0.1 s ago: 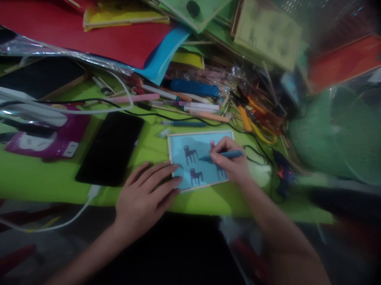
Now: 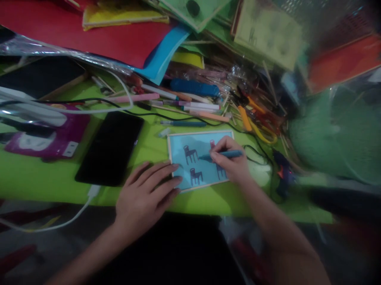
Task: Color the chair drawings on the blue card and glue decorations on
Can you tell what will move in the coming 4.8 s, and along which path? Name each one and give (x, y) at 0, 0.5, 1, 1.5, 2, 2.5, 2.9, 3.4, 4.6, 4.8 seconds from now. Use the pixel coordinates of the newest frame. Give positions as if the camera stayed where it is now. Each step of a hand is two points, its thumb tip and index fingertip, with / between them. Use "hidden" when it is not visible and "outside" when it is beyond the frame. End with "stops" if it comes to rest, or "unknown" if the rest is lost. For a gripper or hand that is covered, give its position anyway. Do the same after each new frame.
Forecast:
blue marker pen: (222, 155) (222, 155) (222, 155) (221, 152) (221, 156) (216, 158) (216, 159) (215, 160) (216, 162) (221, 158)
right hand: (210, 153)/(215, 156) (211, 153)/(216, 156) (210, 154)/(216, 157) (209, 149)/(216, 152) (209, 153)/(214, 153) (203, 158)/(209, 158) (204, 159)/(209, 160) (204, 160)/(210, 161) (203, 162)/(209, 162) (210, 157)/(216, 158)

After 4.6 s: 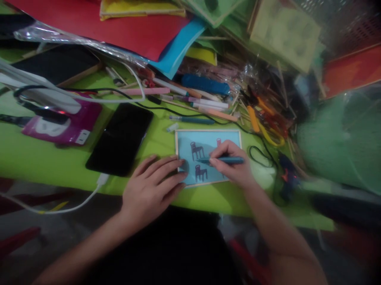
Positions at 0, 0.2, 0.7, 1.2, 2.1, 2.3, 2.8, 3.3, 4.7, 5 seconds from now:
blue marker pen: (223, 160) (228, 157) (226, 158) (228, 156) (254, 138) (241, 137) (239, 141) (242, 141) (237, 140) (233, 141)
left hand: (178, 181)/(186, 176) (178, 181)/(185, 177) (178, 181)/(185, 177) (177, 181)/(185, 177) (174, 172)/(182, 161) (168, 171)/(180, 158) (166, 165)/(179, 148) (166, 149)/(177, 125) (171, 148)/(174, 125) (171, 148)/(177, 130)
right hand: (209, 159)/(215, 160) (216, 154)/(222, 156) (214, 157)/(220, 158) (216, 154)/(222, 156) (242, 136)/(241, 129) (236, 139)/(233, 129) (241, 147)/(232, 137) (239, 145)/(235, 136) (231, 146)/(228, 136) (237, 145)/(226, 136)

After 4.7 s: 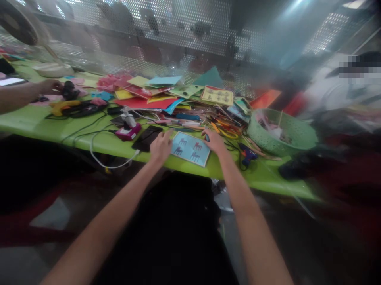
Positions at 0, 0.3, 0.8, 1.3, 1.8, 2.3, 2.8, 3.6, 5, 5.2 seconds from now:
blue card with chair drawings: (190, 149) (190, 149) (191, 149) (193, 143) (192, 139) stops
blue marker pen: (207, 137) (205, 138) (205, 137) (216, 130) (222, 132) (216, 142) (211, 142) stops
left hand: (169, 140)/(172, 131) (170, 141)/(173, 134) (170, 140)/(173, 131) (179, 136)/(180, 138) (179, 142)/(181, 139) stops
right hand: (205, 141)/(201, 136) (208, 140)/(201, 137) (202, 141)/(200, 136) (208, 130)/(209, 127) (214, 129)/(213, 124) (212, 141)/(212, 139) (208, 141)/(208, 141) (207, 141)/(206, 141) (209, 140)/(209, 142) (210, 140)/(209, 142)

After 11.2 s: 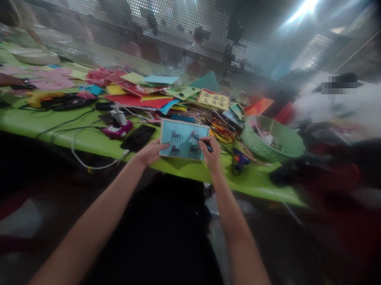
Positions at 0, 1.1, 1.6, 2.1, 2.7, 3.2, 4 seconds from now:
blue card with chair drawings: (184, 139) (185, 140) (185, 140) (184, 140) (184, 140) (184, 143) (182, 148)
right hand: (200, 142)/(200, 141) (202, 141)/(201, 142) (202, 141)/(201, 141) (202, 141)/(202, 144) (203, 140)/(202, 142) (210, 139)/(206, 140) (198, 138)/(200, 140)

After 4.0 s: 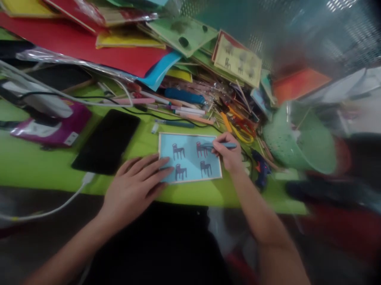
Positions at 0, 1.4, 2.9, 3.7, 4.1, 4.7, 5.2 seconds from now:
right hand: (213, 143)/(216, 144) (211, 147)/(213, 148) (212, 149)/(213, 151) stops

